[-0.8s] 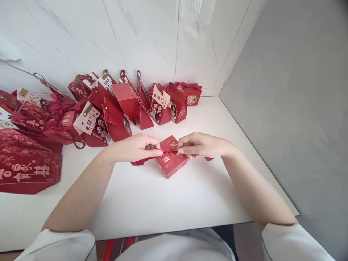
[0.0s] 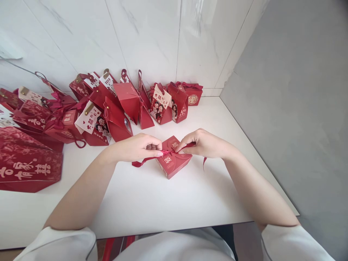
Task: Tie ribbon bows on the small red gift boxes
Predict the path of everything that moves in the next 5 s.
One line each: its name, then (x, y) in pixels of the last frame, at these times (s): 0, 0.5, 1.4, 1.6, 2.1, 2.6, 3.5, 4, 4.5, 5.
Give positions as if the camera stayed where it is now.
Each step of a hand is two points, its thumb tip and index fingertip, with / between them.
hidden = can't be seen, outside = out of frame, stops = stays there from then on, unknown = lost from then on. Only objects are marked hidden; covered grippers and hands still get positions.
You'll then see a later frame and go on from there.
small red gift box: (173, 157) (174, 162) (181, 162) (182, 167) (176, 151) (177, 156) (177, 157) (172, 153) stops
red satin ribbon: (171, 152) (172, 157) (172, 165) (172, 162) (168, 145) (183, 144) (183, 139) (175, 138) (171, 141) (169, 143)
left hand: (164, 154)/(154, 159) (165, 154)/(158, 158) (163, 170)/(159, 171) (163, 177)/(163, 174) (162, 146)/(163, 153) (169, 139)/(171, 146) (175, 156)/(177, 159) (173, 140)/(174, 140) (171, 145)/(172, 134) (172, 143)/(171, 143)
right hand: (182, 152)/(176, 154) (181, 155)/(183, 160) (190, 151)/(187, 155) (187, 146)/(184, 150) (188, 137)/(185, 139) (184, 136)/(178, 140) (182, 129)/(178, 133) (180, 134)/(174, 133) (176, 145)/(177, 140) (172, 147)/(176, 143)

